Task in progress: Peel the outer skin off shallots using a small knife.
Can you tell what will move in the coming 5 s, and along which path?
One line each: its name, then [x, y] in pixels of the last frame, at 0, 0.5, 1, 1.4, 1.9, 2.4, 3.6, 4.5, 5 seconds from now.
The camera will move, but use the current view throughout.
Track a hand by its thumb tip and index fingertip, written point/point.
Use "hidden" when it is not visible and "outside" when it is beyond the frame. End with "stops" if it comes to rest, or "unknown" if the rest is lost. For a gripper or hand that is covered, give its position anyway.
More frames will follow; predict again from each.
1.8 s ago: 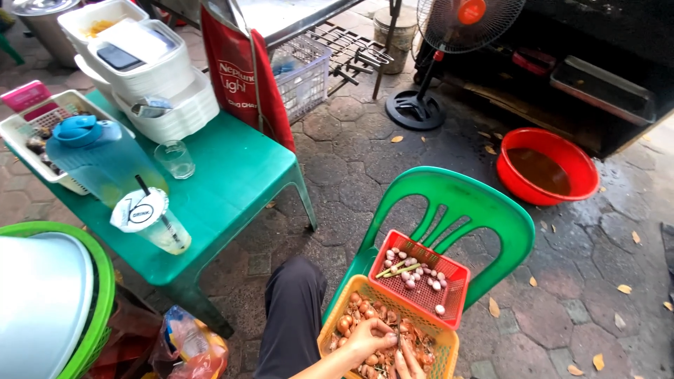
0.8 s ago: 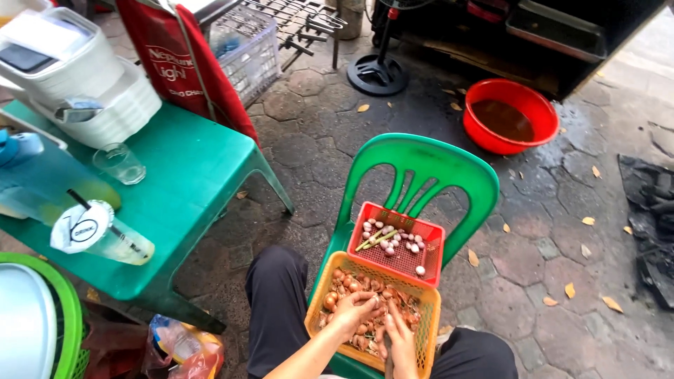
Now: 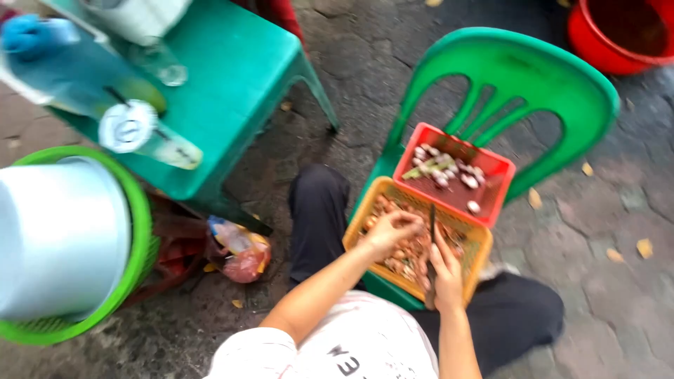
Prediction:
right hand: [433, 249]/[432, 227] [435, 233]/[435, 209] [428, 242]/[423, 220] [422, 252]/[427, 226] [432, 249]/[427, 227] [426, 250]/[430, 222] [427, 248]/[435, 221] [425, 241]/[425, 219] [423, 245]/[427, 219]

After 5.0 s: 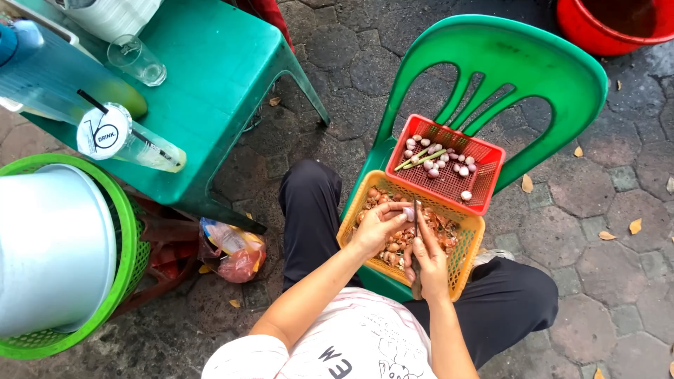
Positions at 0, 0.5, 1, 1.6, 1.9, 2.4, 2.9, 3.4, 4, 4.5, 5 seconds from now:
small dark-bladed knife: [416, 244] [425, 244] [424, 244] [433, 247] [417, 250] [411, 248] [404, 244] [409, 244] [420, 247] [432, 255] [427, 270]
pale purple shallot: [409, 214] [409, 214] [407, 222] [407, 225] [407, 225] [400, 217] [396, 218] [402, 217] [406, 219] [415, 183] hidden
left hand: [402, 215]/[409, 205] [403, 214]/[411, 206] [406, 221]/[411, 214] [405, 223]/[411, 214] [406, 223]/[410, 217] [402, 220]/[406, 217] [393, 218]/[398, 214] [395, 217]/[403, 211] [401, 222]/[404, 213] [406, 192]/[413, 184] [417, 217]/[414, 211]
right hand: [417, 240]/[420, 213] [427, 239]/[426, 217] [428, 240]/[428, 216] [436, 240]/[432, 225] [423, 242]/[411, 225] [409, 241]/[414, 220] [404, 244]/[410, 216] [412, 241]/[416, 215] [422, 241]/[411, 224] [440, 247]/[434, 232] [431, 258]/[433, 243]

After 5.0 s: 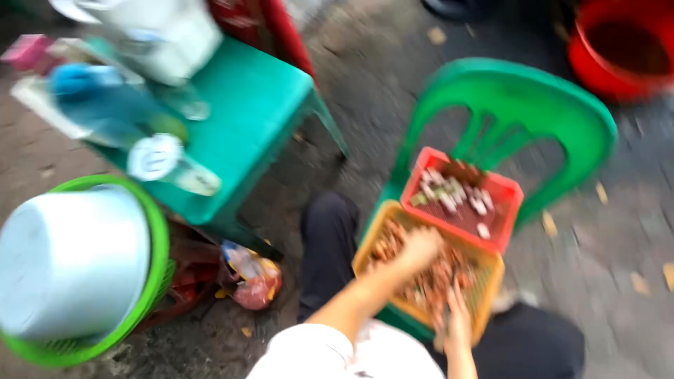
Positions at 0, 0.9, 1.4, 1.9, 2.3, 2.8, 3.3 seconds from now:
small dark-bladed knife: [447, 305] [437, 276] [438, 282] [442, 280] [456, 285] [452, 277] [414, 277]
pinkish-purple shallot: hidden hidden hidden [434, 267] [415, 270] [432, 267] [419, 243]
left hand: [436, 250]/[433, 245] [414, 256]/[422, 258] [411, 240]/[422, 251] [430, 257]/[429, 260] [420, 270]/[421, 265] [431, 270]/[432, 261] [413, 250]/[422, 243]
right hand: [450, 293]/[453, 277] [429, 267]/[424, 277] [442, 276]/[440, 262] [433, 275]/[434, 267] [447, 278]/[447, 274] [438, 270]/[437, 270] [414, 274]/[425, 248]

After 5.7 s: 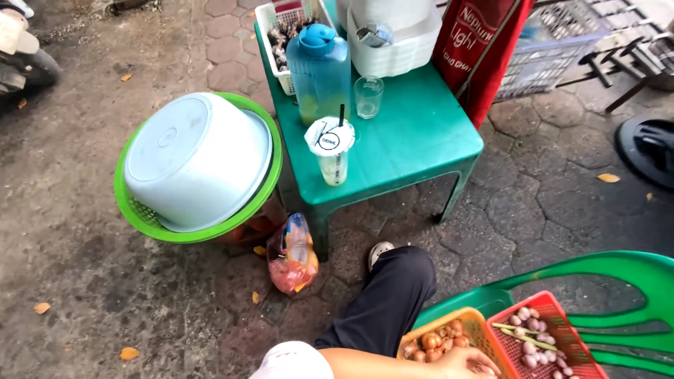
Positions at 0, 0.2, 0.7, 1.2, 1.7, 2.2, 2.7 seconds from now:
small dark-bladed knife: hidden hidden [501, 370] [496, 368] [491, 358] [496, 366] [495, 368]
pinkish-purple shallot: hidden hidden [505, 339] [500, 336] [500, 345] [498, 349] [497, 358]
left hand: [492, 378]/[494, 376] [493, 369]/[491, 361] [498, 339]/[504, 333] [495, 341]/[498, 335] [495, 347]/[497, 341] [495, 349]/[498, 345] [496, 354]/[496, 349]

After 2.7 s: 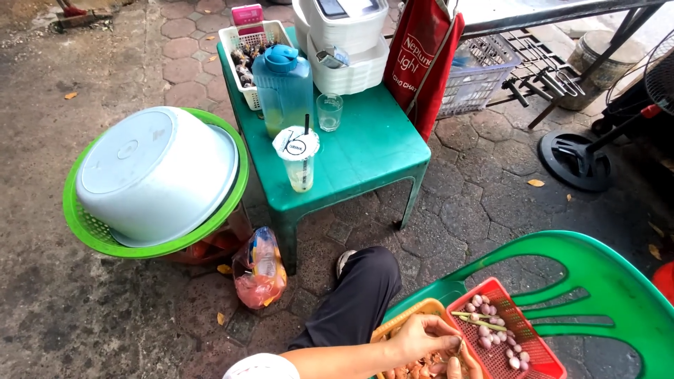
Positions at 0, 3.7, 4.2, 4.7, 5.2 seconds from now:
small dark-bladed knife: [456, 358] hidden hidden outside outside
pinkish-purple shallot: [456, 344] hidden hidden [456, 332] [479, 362]

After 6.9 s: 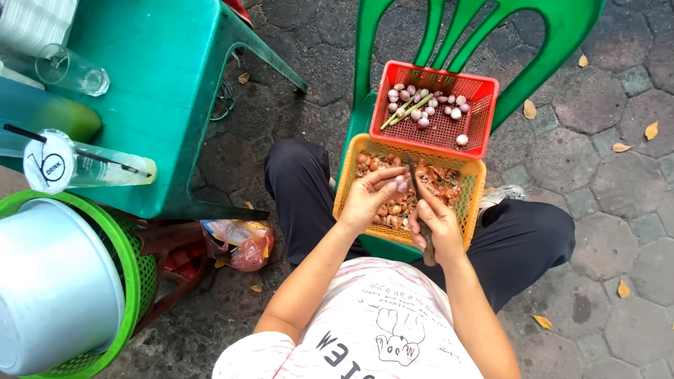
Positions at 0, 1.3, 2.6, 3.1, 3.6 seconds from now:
small dark-bladed knife: [420, 211] [438, 204] [449, 185] [421, 225] [416, 214]
left hand: [394, 184]/[402, 169] [424, 176]/[423, 167] [434, 200]/[427, 191] [408, 186]/[412, 179] [407, 189]/[406, 182]
right hand: [422, 203]/[415, 178] [441, 199]/[434, 200] [437, 185]/[430, 190] [424, 213]/[429, 184] [416, 216]/[424, 187]

